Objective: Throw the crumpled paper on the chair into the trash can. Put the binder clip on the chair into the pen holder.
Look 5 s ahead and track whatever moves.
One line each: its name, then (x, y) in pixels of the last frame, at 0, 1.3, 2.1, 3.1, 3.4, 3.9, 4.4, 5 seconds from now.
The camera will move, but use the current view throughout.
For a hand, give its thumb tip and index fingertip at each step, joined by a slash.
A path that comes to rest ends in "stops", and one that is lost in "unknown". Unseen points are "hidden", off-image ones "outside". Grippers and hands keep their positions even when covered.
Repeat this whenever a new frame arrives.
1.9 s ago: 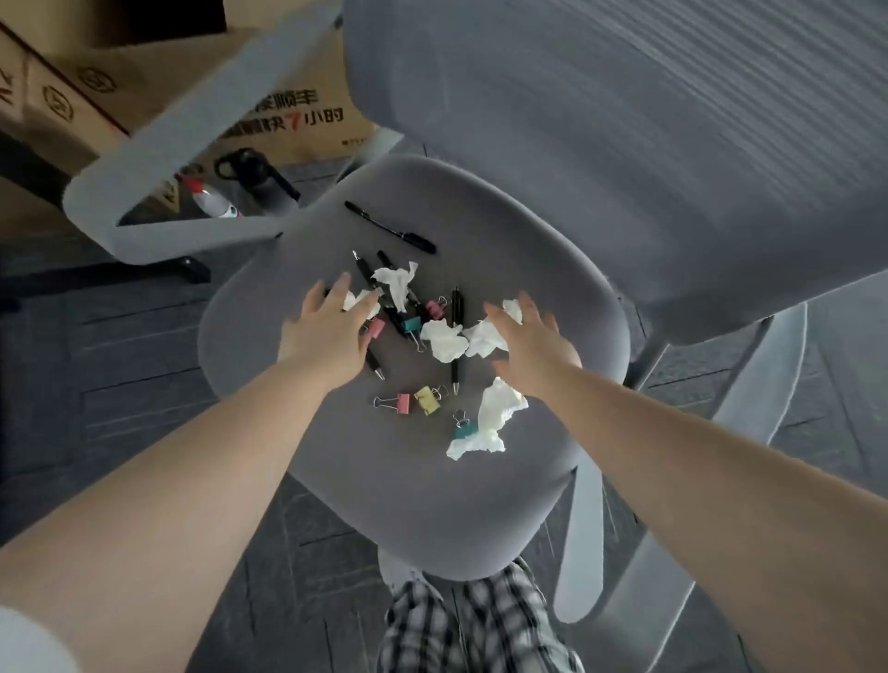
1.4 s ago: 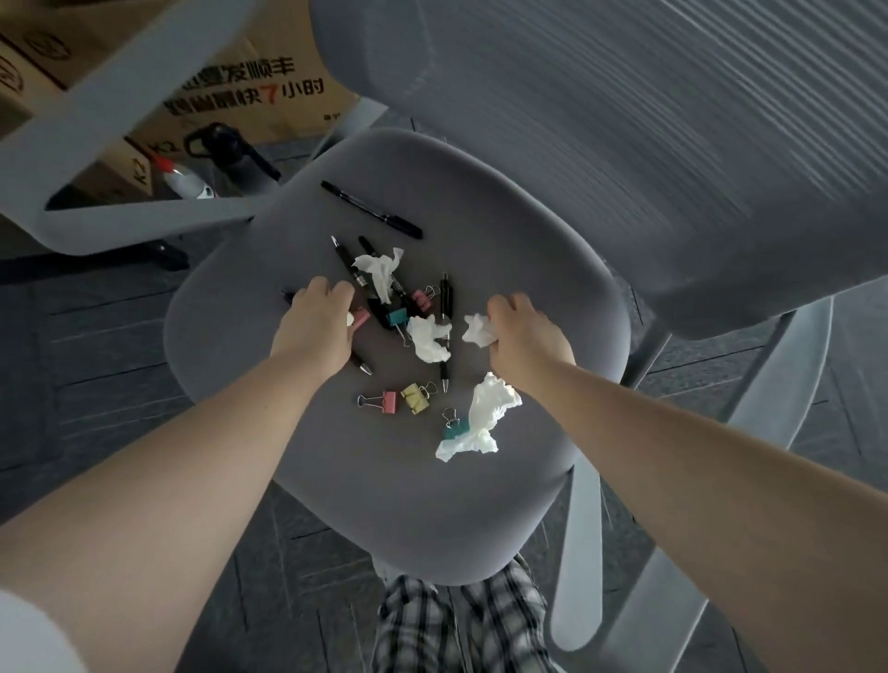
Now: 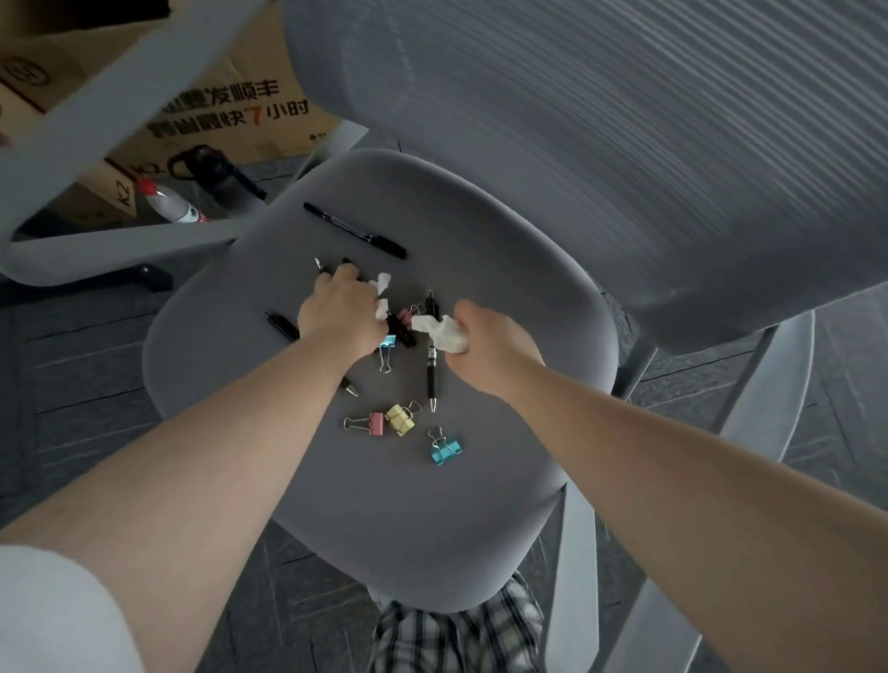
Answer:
crumpled white paper: (380, 296) outside outside hidden hidden hidden hidden hidden
crumpled white paper: (444, 333) outside outside hidden hidden hidden hidden hidden
left hand: (376, 314)/(365, 298) outside outside outside outside outside outside (353, 647)/(307, 496)
right hand: (458, 339)/(465, 334) outside outside outside outside outside outside (427, 584)/(423, 483)

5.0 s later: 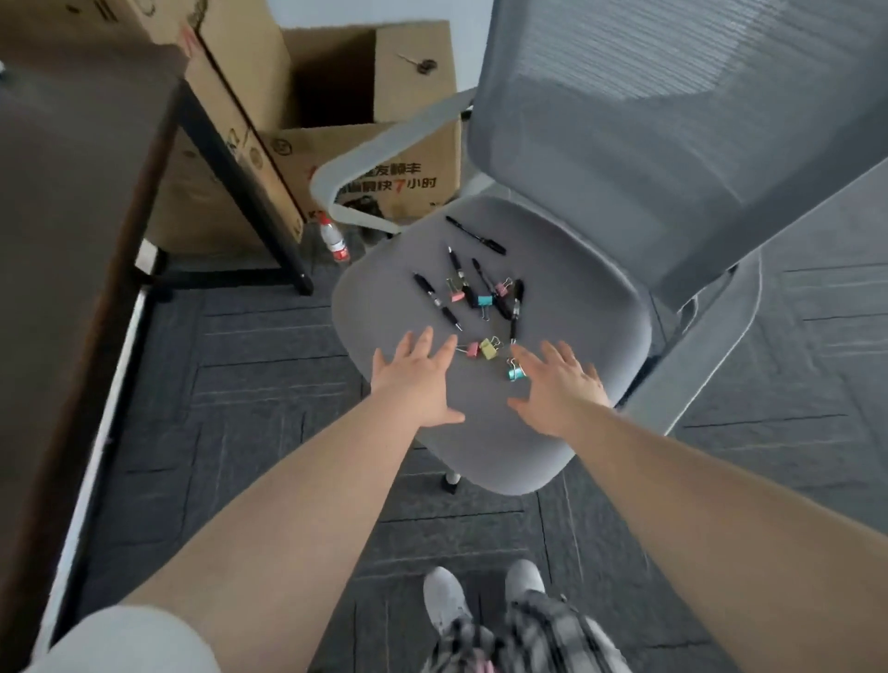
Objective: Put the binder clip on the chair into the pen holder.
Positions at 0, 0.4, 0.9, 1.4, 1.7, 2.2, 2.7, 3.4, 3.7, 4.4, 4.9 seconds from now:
teal and pink binder clips: (516, 372) (516, 372) hidden hidden hidden hidden (481, 296) hidden hidden hidden (189, 101)
left hand: (465, 415)/(452, 329) (481, 370)/(483, 309) (477, 360)/(491, 352) (469, 355)/(486, 350) (461, 304)/(475, 297) (452, 302)/(463, 286) (457, 304)/(466, 292) (451, 313)/(461, 296) (448, 311)/(461, 295) (420, 262)/(434, 253) (115, 173)/(129, 146)
right hand: (512, 395)/(515, 339) (519, 375)/(511, 332) (531, 369)/(516, 356) (529, 336)/(523, 323) (523, 297)/(505, 281) (511, 297)/(502, 287) (493, 302)/(483, 291) (491, 318)/(483, 302) (490, 313)/(486, 304) (491, 263)/(483, 260) (214, 110)/(210, 113)

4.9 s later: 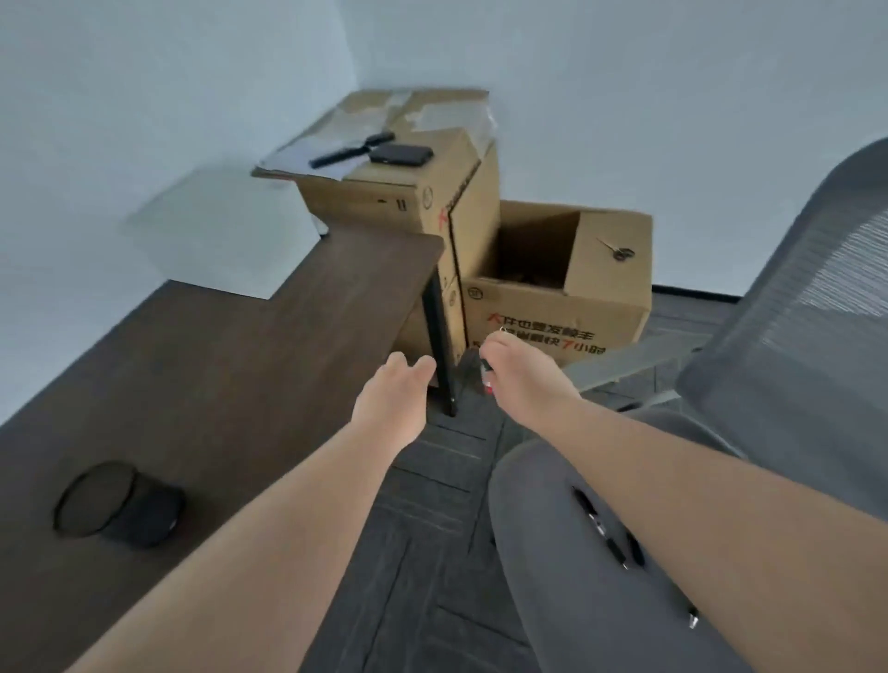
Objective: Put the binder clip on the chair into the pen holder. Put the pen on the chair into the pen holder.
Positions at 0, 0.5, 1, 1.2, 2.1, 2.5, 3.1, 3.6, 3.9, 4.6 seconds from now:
teal and pink binder clips: (487, 369) (150, 436) (130, 490) (134, 487) (155, 505) (151, 508) (144, 511) stops
bunch of black pens: (599, 527) (599, 527) (599, 527) (599, 527) (599, 527) (599, 527) (599, 527) (599, 527) (599, 527) (621, 509)
bunch of black pens: (743, 579) (743, 579) (743, 579) (743, 579) (743, 579) (743, 579) (743, 579) (743, 579) (743, 579) (728, 514)
left hand: (407, 396)/(423, 374) (55, 489)/(69, 472) (63, 506)/(67, 491) (74, 499)/(74, 490) (101, 502)/(85, 474) (92, 510)/(74, 481) (392, 501)/(389, 436) (652, 586)/(670, 509) (601, 538)/(655, 513) (617, 504)/(636, 504)
right hand: (495, 364)/(487, 360) (111, 442)/(106, 441) (79, 491)/(83, 486) (85, 487)/(89, 482) (96, 485)/(91, 473) (104, 493)/(92, 466) (452, 523)/(444, 449) (730, 626)/(730, 550) (722, 600)/(728, 554) (721, 567)/(718, 541)

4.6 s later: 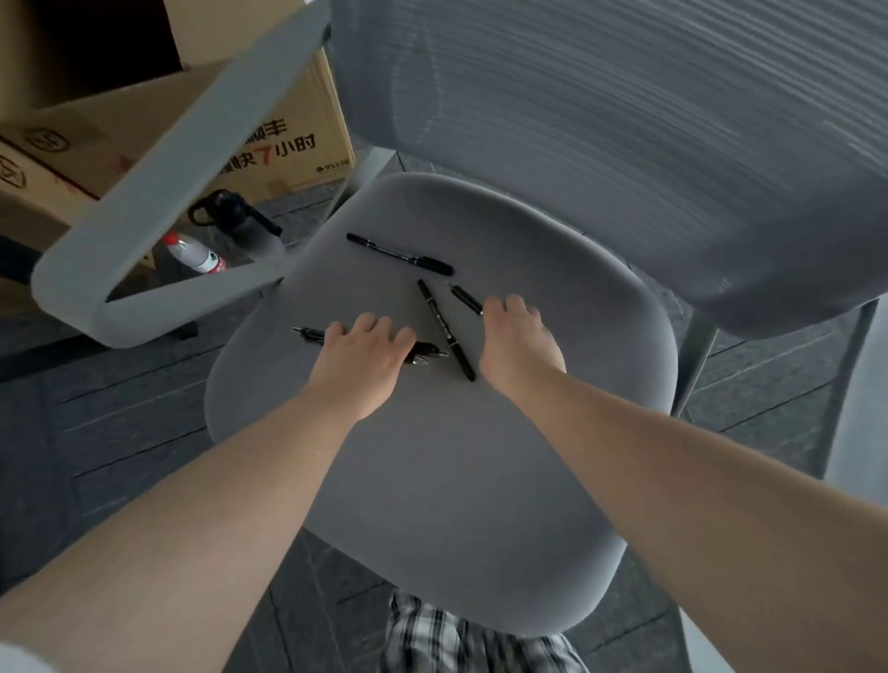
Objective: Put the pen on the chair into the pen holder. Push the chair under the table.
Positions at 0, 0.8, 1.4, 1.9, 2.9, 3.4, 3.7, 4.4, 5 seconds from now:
bunch of black pens: (388, 346) (407, 274) (204, 248) hidden hidden hidden hidden hidden hidden
bunch of black pens: (472, 303) (455, 312) (307, 278) hidden hidden hidden hidden hidden hidden
left hand: (371, 353)/(395, 334) (390, 274)/(402, 261) (174, 313)/(167, 299) unknown
right hand: (505, 346)/(493, 316) (488, 337)/(478, 318) (396, 296)/(367, 294) unknown

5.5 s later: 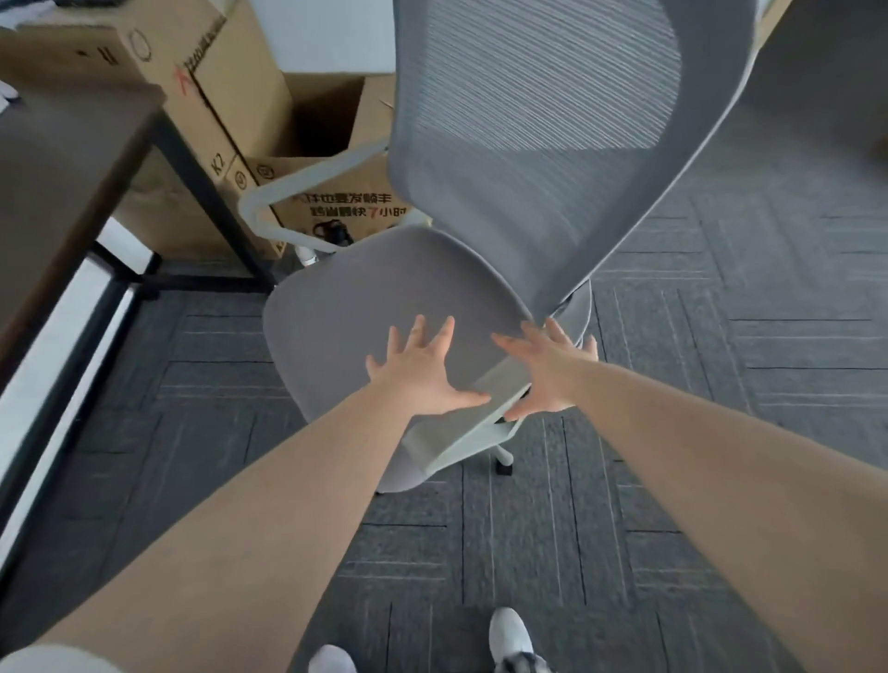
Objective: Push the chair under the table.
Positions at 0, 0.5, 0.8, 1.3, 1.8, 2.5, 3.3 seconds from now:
gray office chair: (395, 340) (399, 335) (393, 343) (356, 376) (248, 396) (218, 394) (168, 396)
left hand: (489, 396)/(449, 312) (497, 421)/(490, 358) (462, 442)/(468, 379) (371, 522)/(388, 452) (199, 569)/(226, 490) (76, 569)/(121, 504) outside/(12, 506)
right hand: (504, 418)/(494, 327) (561, 376)/(499, 341) (534, 410)/(474, 369) (458, 494)/(397, 439) (289, 529)/(302, 482) (242, 502)/(312, 430) (152, 510)/(225, 444)

